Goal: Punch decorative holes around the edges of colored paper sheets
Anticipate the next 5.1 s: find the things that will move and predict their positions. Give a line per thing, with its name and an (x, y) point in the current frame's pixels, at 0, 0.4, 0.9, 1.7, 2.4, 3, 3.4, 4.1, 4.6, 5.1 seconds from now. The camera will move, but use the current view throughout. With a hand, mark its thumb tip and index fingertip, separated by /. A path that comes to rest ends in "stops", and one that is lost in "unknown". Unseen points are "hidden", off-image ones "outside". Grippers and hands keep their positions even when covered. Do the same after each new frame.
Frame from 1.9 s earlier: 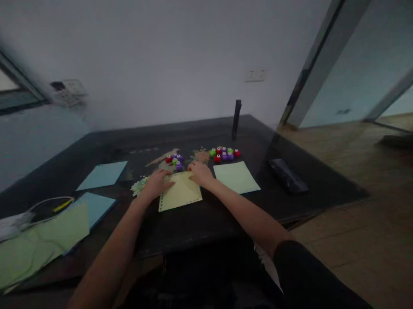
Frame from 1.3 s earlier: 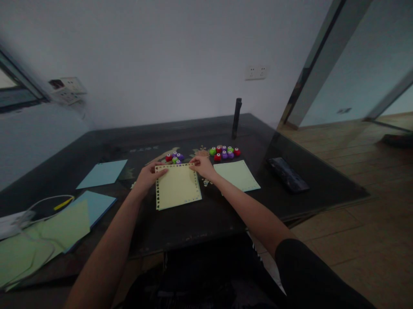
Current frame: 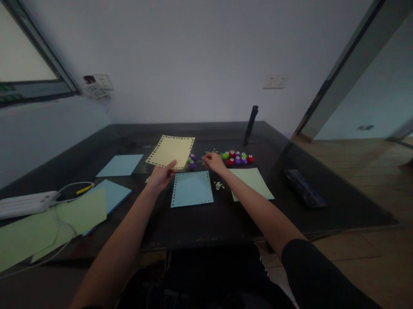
yellow paper sheet with punched edges: (172, 152) (176, 150) (185, 154) (201, 161) (200, 160) (202, 162) (201, 161) (204, 164) stops
purple craft punch: (192, 166) (200, 165) (212, 163) (222, 173) stops
left hand: (178, 162)/(174, 156) (182, 164)/(179, 158) (190, 169)/(188, 167) (203, 178)/(200, 181) (200, 177)/(199, 181) (202, 180)/(200, 184) (201, 179)/(200, 184) (202, 181)/(199, 188) stops
right hand: (201, 157)/(202, 162) (191, 164)/(193, 163) (208, 166)/(208, 165) (220, 174)/(219, 171) (220, 175)/(219, 171) (220, 175)/(220, 171) stops

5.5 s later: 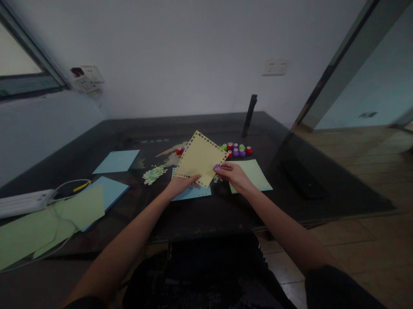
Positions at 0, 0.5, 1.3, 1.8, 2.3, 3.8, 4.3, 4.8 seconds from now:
yellow paper sheet with punched edges: (201, 159) (202, 159) (202, 159) (202, 159) (202, 159) (197, 155) (197, 155) (194, 152)
right hand: (215, 170)/(217, 168) (215, 171)/(217, 168) (215, 171)/(217, 169) (215, 171)/(217, 169) (216, 170)/(217, 167) (224, 158)/(219, 170) (218, 167)/(218, 171) (218, 166)/(219, 165)

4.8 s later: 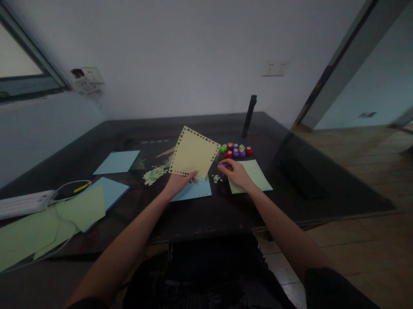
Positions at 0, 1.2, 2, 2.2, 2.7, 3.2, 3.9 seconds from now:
yellow paper sheet with punched edges: (194, 153) (202, 157) (214, 162) (228, 158) (261, 164) (259, 174) (259, 175)
purple craft punch: (224, 165) (250, 144) stops
left hand: (197, 172)/(195, 182) (197, 172)/(197, 173) (200, 174)/(202, 171) (205, 171)/(205, 171) (232, 172)/(228, 158) (230, 179)/(231, 177) (228, 175)/(228, 174)
right hand: (218, 167)/(219, 165) (248, 145)/(250, 143) (230, 155)/(230, 157) (235, 159)/(237, 158) (262, 162)/(262, 156) (260, 172)/(257, 164) (260, 170)/(258, 162)

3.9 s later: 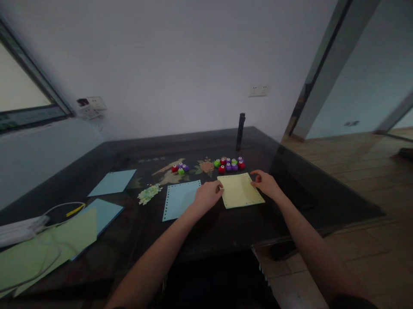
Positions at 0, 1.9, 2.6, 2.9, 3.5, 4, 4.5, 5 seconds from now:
yellow paper sheet with punched edges: (240, 190) (229, 194) stops
blue paper sheet with punched edges: (181, 199) (177, 200) (180, 180) (182, 178) (186, 174) (212, 165) (216, 166) (217, 163)
green craft punch: (181, 172) (181, 172) (181, 172) (181, 172) (181, 172) (181, 172) (187, 174) (194, 176)
right hand: (253, 183)/(250, 175) (197, 186)/(198, 181) (197, 181)/(198, 181) (197, 182)/(198, 181) (201, 181)/(201, 176) (221, 177)/(222, 176) stops

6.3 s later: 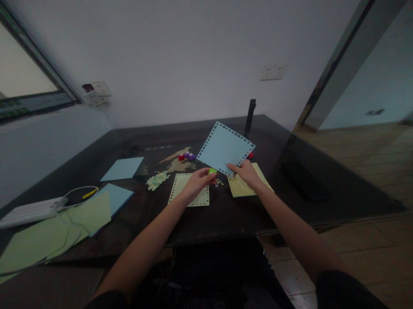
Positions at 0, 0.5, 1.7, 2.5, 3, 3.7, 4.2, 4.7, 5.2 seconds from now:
blue paper sheet with punched edges: (225, 149) (224, 149) (222, 155) stops
right hand: (227, 165)/(227, 163) (227, 166)/(227, 163) (222, 170)/(223, 158) stops

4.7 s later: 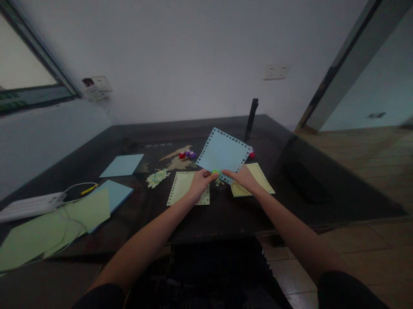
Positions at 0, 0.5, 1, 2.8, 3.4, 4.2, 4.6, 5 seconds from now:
blue paper sheet with punched edges: (223, 154) (223, 155) (226, 153) (270, 151) (260, 156) (250, 178) (249, 180) (243, 182)
green craft punch: (216, 173) (217, 174) (217, 180) hidden (224, 155) stops
left hand: (220, 174)/(219, 172) (220, 174)/(220, 173) (221, 185)/(222, 178) (226, 155)/(226, 158) (226, 151)/(226, 154) (234, 185)/(236, 183) (235, 187)/(236, 184) (192, 171)/(194, 169)
right hand: (223, 171)/(224, 156) (224, 170)/(225, 156) (226, 169)/(227, 156) (271, 166)/(270, 164) (265, 168)/(265, 166) (265, 178)/(264, 169) (265, 180)/(264, 174) (235, 170)/(233, 166)

